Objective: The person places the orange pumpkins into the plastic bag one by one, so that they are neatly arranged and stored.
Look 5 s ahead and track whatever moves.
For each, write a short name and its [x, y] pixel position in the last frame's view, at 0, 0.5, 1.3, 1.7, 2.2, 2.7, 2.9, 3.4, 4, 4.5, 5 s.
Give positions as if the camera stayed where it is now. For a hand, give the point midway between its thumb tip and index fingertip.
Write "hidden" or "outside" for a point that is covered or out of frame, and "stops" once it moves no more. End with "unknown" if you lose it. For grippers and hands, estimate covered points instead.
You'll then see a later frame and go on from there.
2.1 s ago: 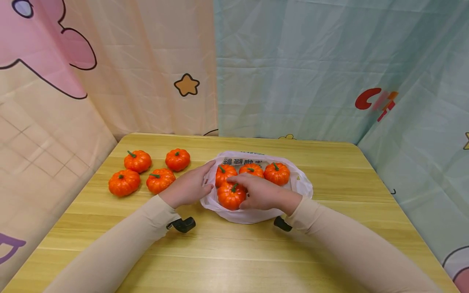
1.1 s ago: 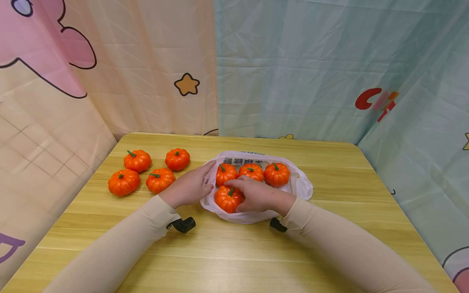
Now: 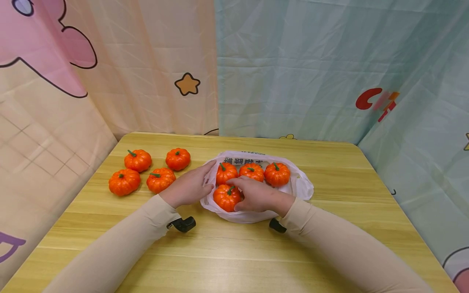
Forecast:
left hand: [213, 173] [213, 173] [213, 173] [212, 171] [207, 172] [180, 161] [161, 158] [129, 170] [127, 177] stops
right hand: [228, 197] [228, 197] [227, 197] [233, 189] [273, 171] [292, 174] [293, 177] [293, 180] stops

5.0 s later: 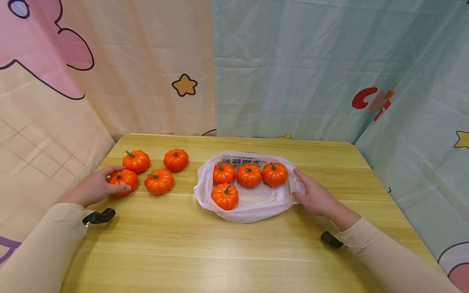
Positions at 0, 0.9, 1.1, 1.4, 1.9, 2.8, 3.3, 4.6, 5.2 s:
small orange pumpkin: [123, 181] [115, 174] [130, 166] [163, 159] [222, 167] [251, 189] stops
left hand: [125, 179] [117, 170] [133, 163] [166, 158] [225, 168] [255, 190] [257, 193] [253, 194] [251, 192]

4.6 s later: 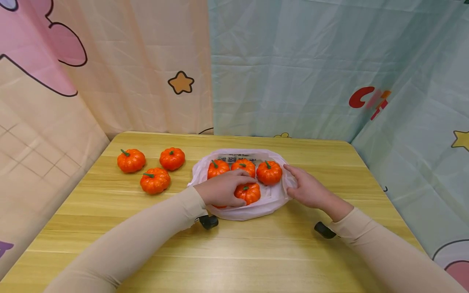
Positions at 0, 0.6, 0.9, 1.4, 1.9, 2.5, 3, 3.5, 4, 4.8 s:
left hand: [250, 194] [248, 192] [248, 192] [247, 191] [247, 190] [221, 174] [183, 170] [163, 176] [158, 181] [158, 181]

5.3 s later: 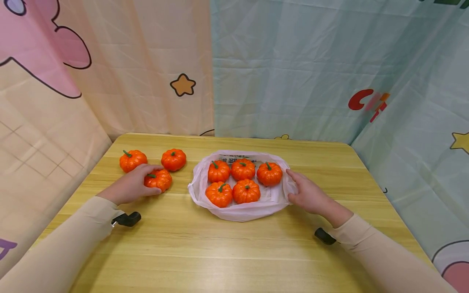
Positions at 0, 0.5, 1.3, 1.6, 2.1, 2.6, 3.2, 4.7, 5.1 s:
small orange pumpkin: [158, 181] [158, 181] [158, 180] [157, 178] [155, 172] [163, 165] [183, 161] [248, 175] [260, 177]
left hand: [160, 181] [159, 181] [159, 180] [158, 179] [157, 172] [164, 164] [186, 163] [253, 177] [264, 179]

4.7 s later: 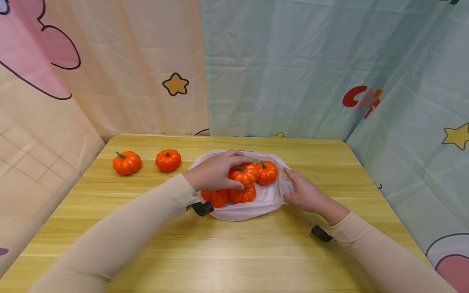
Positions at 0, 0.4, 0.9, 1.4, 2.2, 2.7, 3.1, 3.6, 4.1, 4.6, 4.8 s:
small orange pumpkin: [243, 175] [254, 177] [265, 182] [269, 187] stops
left hand: [249, 176] [259, 178] [268, 183] [272, 187] [275, 190] [273, 189] [272, 188] [271, 191] [269, 189] stops

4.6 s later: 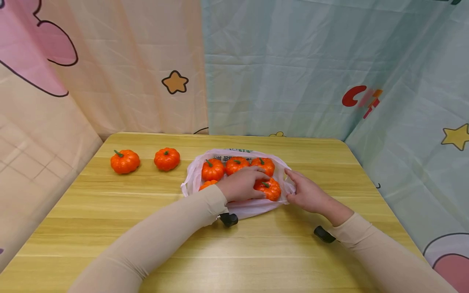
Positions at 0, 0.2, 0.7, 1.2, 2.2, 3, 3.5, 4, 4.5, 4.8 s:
left hand: [267, 189] [267, 189] [266, 189] [267, 189] [265, 186] [185, 146] [155, 149] [163, 154] [168, 156] [167, 156]

